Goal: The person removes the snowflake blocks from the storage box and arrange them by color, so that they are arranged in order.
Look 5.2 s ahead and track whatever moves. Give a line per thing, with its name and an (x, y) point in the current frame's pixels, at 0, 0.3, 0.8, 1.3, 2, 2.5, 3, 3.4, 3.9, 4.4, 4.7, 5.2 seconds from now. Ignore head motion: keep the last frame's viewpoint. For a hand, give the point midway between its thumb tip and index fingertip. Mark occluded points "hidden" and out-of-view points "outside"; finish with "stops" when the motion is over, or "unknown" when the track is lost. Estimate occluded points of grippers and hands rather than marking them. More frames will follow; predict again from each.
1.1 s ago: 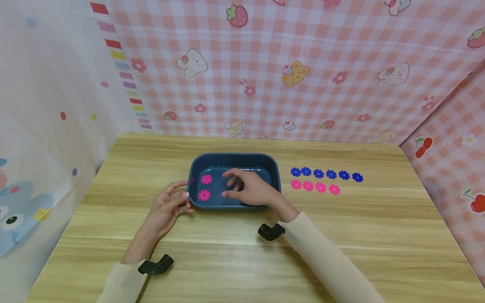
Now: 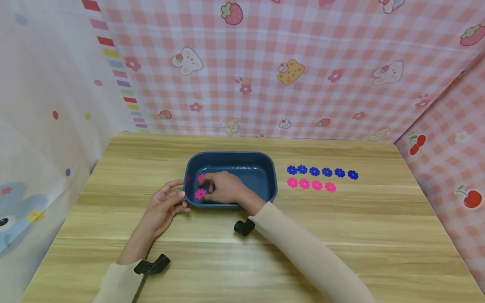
pink snowflake block: (200, 194) (201, 195) (205, 195) (215, 194) (234, 189) (249, 182) (274, 174) (290, 172) (309, 172) (322, 174) (329, 176) (343, 184)
right hand: (201, 190) (203, 192) (207, 192) (218, 190) (237, 186) (252, 180) (275, 172) (290, 171) (307, 170) (320, 172) (328, 173) (341, 180)

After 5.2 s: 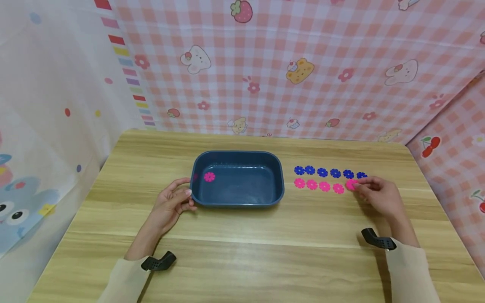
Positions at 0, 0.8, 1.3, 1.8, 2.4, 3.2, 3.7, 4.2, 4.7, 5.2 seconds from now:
right hand: (350, 182) (350, 180) (333, 171) (316, 166) (295, 163) (270, 165) (256, 167) (243, 169) (225, 173) (214, 178)

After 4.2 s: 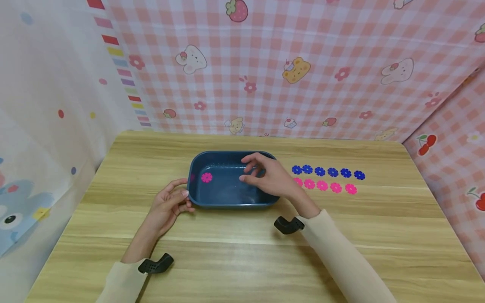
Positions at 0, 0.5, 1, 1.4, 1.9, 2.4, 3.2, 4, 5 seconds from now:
pink snowflake block: (206, 178) (206, 178) (206, 178) (206, 178) (205, 182) (206, 185) (211, 189) (230, 189) (273, 181)
right hand: (240, 169) (222, 173) (211, 178) (207, 176) (208, 181) (210, 182) (215, 183) (233, 186) (274, 178)

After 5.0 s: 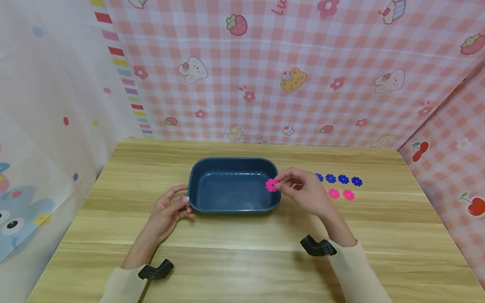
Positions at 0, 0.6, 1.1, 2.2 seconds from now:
pink snowflake block: (272, 185) (304, 181) (328, 180) (361, 195)
right hand: (273, 183) (302, 178) (326, 178) (358, 191)

